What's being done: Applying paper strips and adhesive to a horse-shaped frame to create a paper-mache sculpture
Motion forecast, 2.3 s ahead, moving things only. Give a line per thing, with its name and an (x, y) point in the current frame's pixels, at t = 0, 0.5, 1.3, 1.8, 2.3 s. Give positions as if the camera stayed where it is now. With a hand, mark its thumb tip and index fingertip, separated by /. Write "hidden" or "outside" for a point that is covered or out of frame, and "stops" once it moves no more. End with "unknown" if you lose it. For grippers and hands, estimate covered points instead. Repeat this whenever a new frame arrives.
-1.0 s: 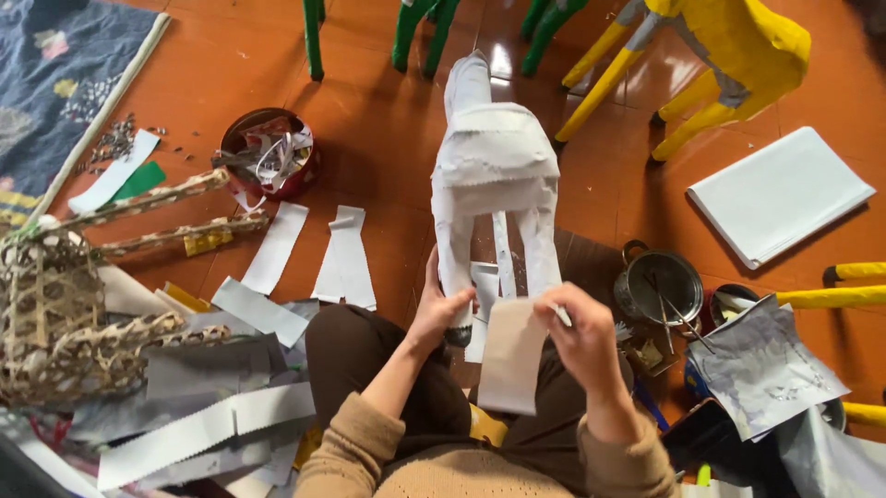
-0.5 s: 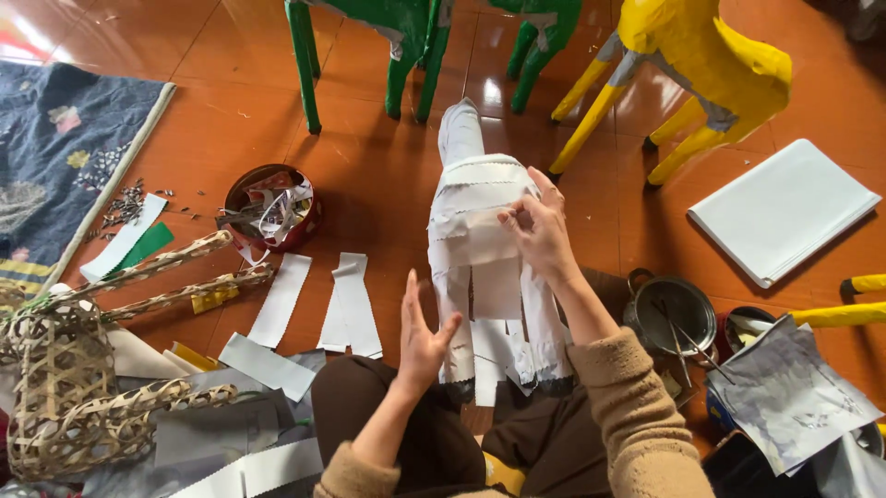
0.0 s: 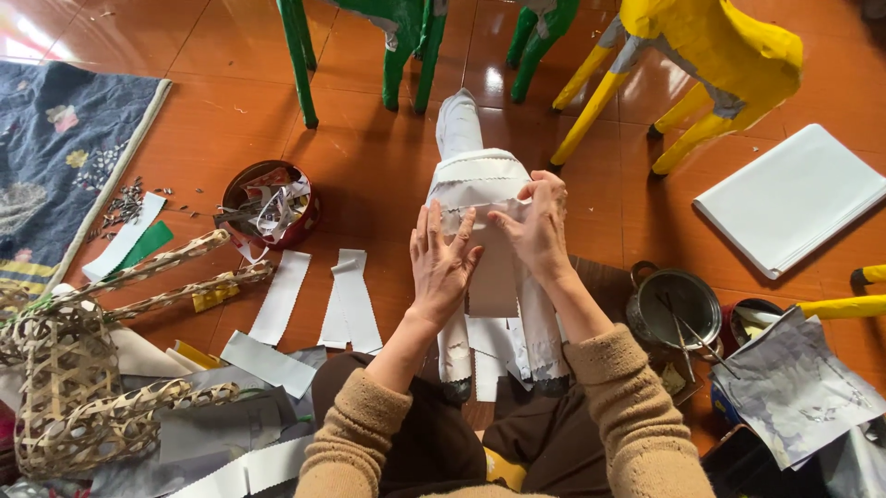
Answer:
white paper-covered horse frame: (480, 205) (483, 203) (499, 215) (505, 214) (475, 194)
wide pasted white paper strip: (491, 260) (493, 263) (501, 264) (497, 255) (474, 229)
left hand: (482, 247)/(474, 212) (487, 249)/(471, 209) (494, 269)/(434, 215) (505, 271)/(447, 216) (471, 256)/(420, 215)
right hand: (486, 215)/(523, 198) (495, 236)/(498, 208) (503, 299)/(492, 285) (495, 284)/(490, 271) (475, 235)/(470, 229)

